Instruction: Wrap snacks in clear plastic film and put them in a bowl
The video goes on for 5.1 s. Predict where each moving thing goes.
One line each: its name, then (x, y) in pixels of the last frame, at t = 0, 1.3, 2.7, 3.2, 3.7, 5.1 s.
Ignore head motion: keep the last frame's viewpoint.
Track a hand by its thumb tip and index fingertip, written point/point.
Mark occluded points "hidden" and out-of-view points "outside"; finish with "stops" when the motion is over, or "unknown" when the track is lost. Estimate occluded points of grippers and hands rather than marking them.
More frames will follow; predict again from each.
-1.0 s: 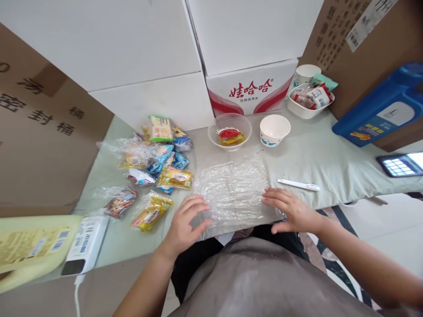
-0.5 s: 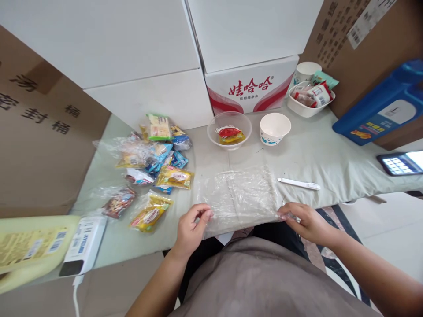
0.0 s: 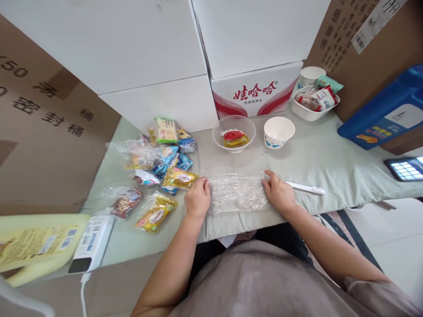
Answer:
clear plastic film sheet: (237, 193) (236, 193) (240, 193) (240, 195) (260, 209) (250, 187)
left hand: (206, 182)/(206, 180) (216, 213)/(213, 195) (206, 190)/(205, 187) (226, 206)/(222, 188) (253, 213)/(255, 204) (246, 192)/(246, 189)
right hand: (265, 181)/(266, 172) (262, 214)/(261, 189) (271, 183)/(271, 180) (257, 216)/(257, 187) (288, 236)/(281, 237) (258, 167)/(254, 162)

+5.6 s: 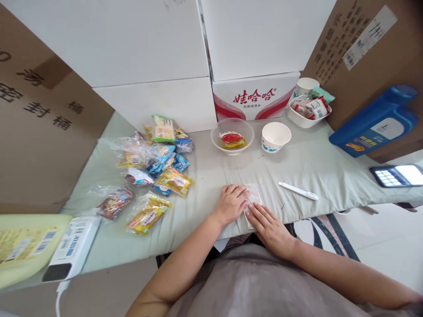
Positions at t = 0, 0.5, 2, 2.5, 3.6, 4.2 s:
yellow snack packet: (174, 181) (174, 181) (174, 181) (161, 182) (251, 202) (250, 201)
clear plastic film sheet: (174, 181) (174, 181) (174, 181) (163, 182) (251, 200) (249, 199)
white utility knife: (298, 190) (298, 190) (298, 190) (298, 190) (285, 192) (291, 188)
left hand: (246, 200)/(250, 193) (239, 197)/(247, 182) (241, 199)/(245, 190) (194, 179)/(189, 168) (244, 215)/(246, 212) (231, 203)/(234, 193)
right hand: (255, 229)/(247, 215) (249, 192)/(246, 193) (268, 147)/(268, 146) (287, 160)/(285, 157) (284, 191)/(278, 186) (288, 189)/(283, 185)

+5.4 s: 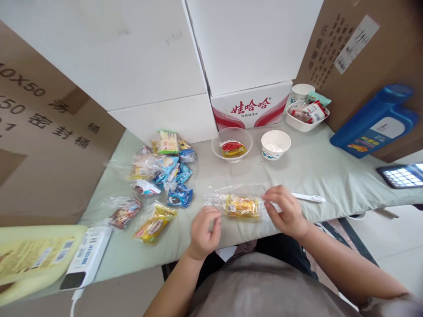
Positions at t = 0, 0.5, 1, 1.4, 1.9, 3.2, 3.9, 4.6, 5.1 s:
yellow snack packet: (242, 207) (242, 207) (244, 208) (232, 150) stops
clear plastic film sheet: (237, 204) (237, 211) (243, 224) (232, 218) (248, 229) (242, 218) (244, 208) stops
left hand: (217, 215)/(221, 210) (225, 244)/(226, 240) (239, 215)/(246, 203) (226, 155)/(228, 150) (260, 197)/(259, 191) (209, 229)/(212, 231) (218, 201)/(212, 190) (214, 196)/(213, 192) (239, 218)/(245, 202)
right hand: (264, 202)/(256, 197) (264, 217)/(256, 214) (255, 198)/(248, 189) (254, 199)/(248, 190) (252, 202)/(249, 188) (283, 222)/(276, 220) (284, 206)/(279, 195) (284, 207)/(280, 199) (268, 206)/(264, 195)

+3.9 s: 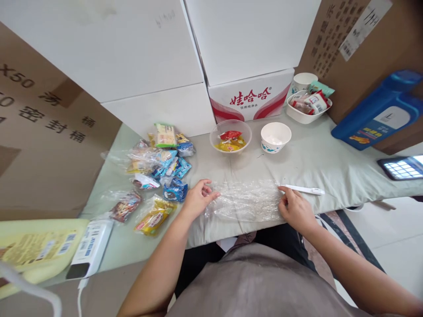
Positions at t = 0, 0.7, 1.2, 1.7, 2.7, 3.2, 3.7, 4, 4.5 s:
clear plastic film sheet: (243, 202) (244, 202) (246, 201) (240, 201) (241, 195) (246, 202) (263, 207) (256, 198) (251, 199)
left hand: (217, 194)/(211, 183) (212, 189)/(212, 186) (239, 210)/(244, 196) (216, 230)/(218, 212) (228, 200)/(227, 191) (232, 212)/(233, 200) (258, 235)/(269, 225) (256, 233)/(263, 217) (241, 197)/(244, 193)
right hand: (283, 199)/(278, 188) (283, 200)/(279, 192) (267, 199)/(263, 189) (268, 225)/(265, 198) (258, 207)/(257, 190) (281, 225)/(276, 208) (294, 229)/(286, 230) (257, 190)/(253, 179) (254, 188)/(249, 178)

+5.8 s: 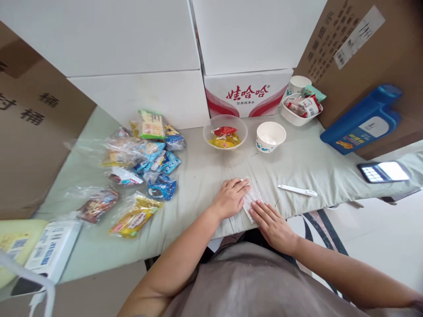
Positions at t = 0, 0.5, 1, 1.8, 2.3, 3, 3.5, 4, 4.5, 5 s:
blue snack packet: (162, 188) (162, 188) (162, 188) (162, 188) (162, 188) (162, 188) (183, 183) (234, 201) (236, 201) (232, 199)
clear plastic film sheet: (162, 187) (162, 187) (162, 187) (162, 187) (162, 187) (162, 187) (184, 183) (237, 201) (237, 200) (227, 201)
white utility knife: (297, 189) (297, 189) (297, 189) (297, 189) (297, 189) (297, 189) (290, 190) (263, 200) (281, 189) (286, 191)
left hand: (244, 198)/(253, 189) (246, 202)/(254, 184) (245, 195)/(244, 191) (227, 184)/(229, 177) (229, 183)/(232, 179) (201, 189)/(209, 178) (186, 187)/(188, 171) (236, 221)/(241, 214) (233, 208)/(234, 196) (200, 203)/(202, 200)
right hand: (260, 225)/(249, 213) (259, 204)/(249, 201) (249, 189)/(247, 185) (244, 231)/(238, 209) (271, 133)/(267, 130) (268, 142)/(269, 139) (293, 192)/(286, 186) (264, 205)/(253, 196) (284, 192)/(276, 187) (257, 193)/(252, 192)

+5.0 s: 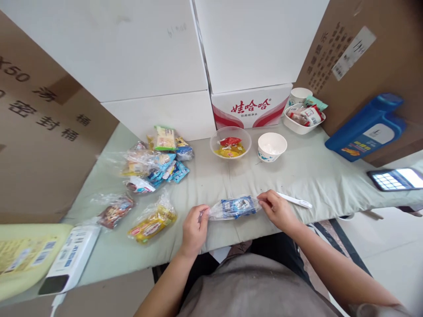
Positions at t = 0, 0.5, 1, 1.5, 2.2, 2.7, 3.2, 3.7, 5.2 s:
blue snack packet: (237, 207) (234, 210) (238, 216) (240, 213) (236, 223) (190, 167) (235, 134) stops
clear plastic film sheet: (232, 209) (232, 211) (233, 219) (228, 209) (232, 234) (216, 226) (218, 225) (224, 226) (234, 210)
left hand: (207, 210)/(208, 208) (230, 217)/(233, 214) (228, 227)/(231, 216) (238, 218)/(242, 212) (227, 231)/(233, 217) (193, 171)/(185, 167) (230, 139)/(231, 128) (242, 208)/(244, 204) (198, 210)/(197, 212)
right hand: (262, 201)/(257, 200) (249, 217)/(241, 206) (252, 247)/(253, 249) (249, 223)/(242, 211) (239, 235)/(235, 204) (239, 230)/(233, 210) (241, 229)/(234, 210) (238, 229)/(235, 203) (266, 203)/(262, 202)

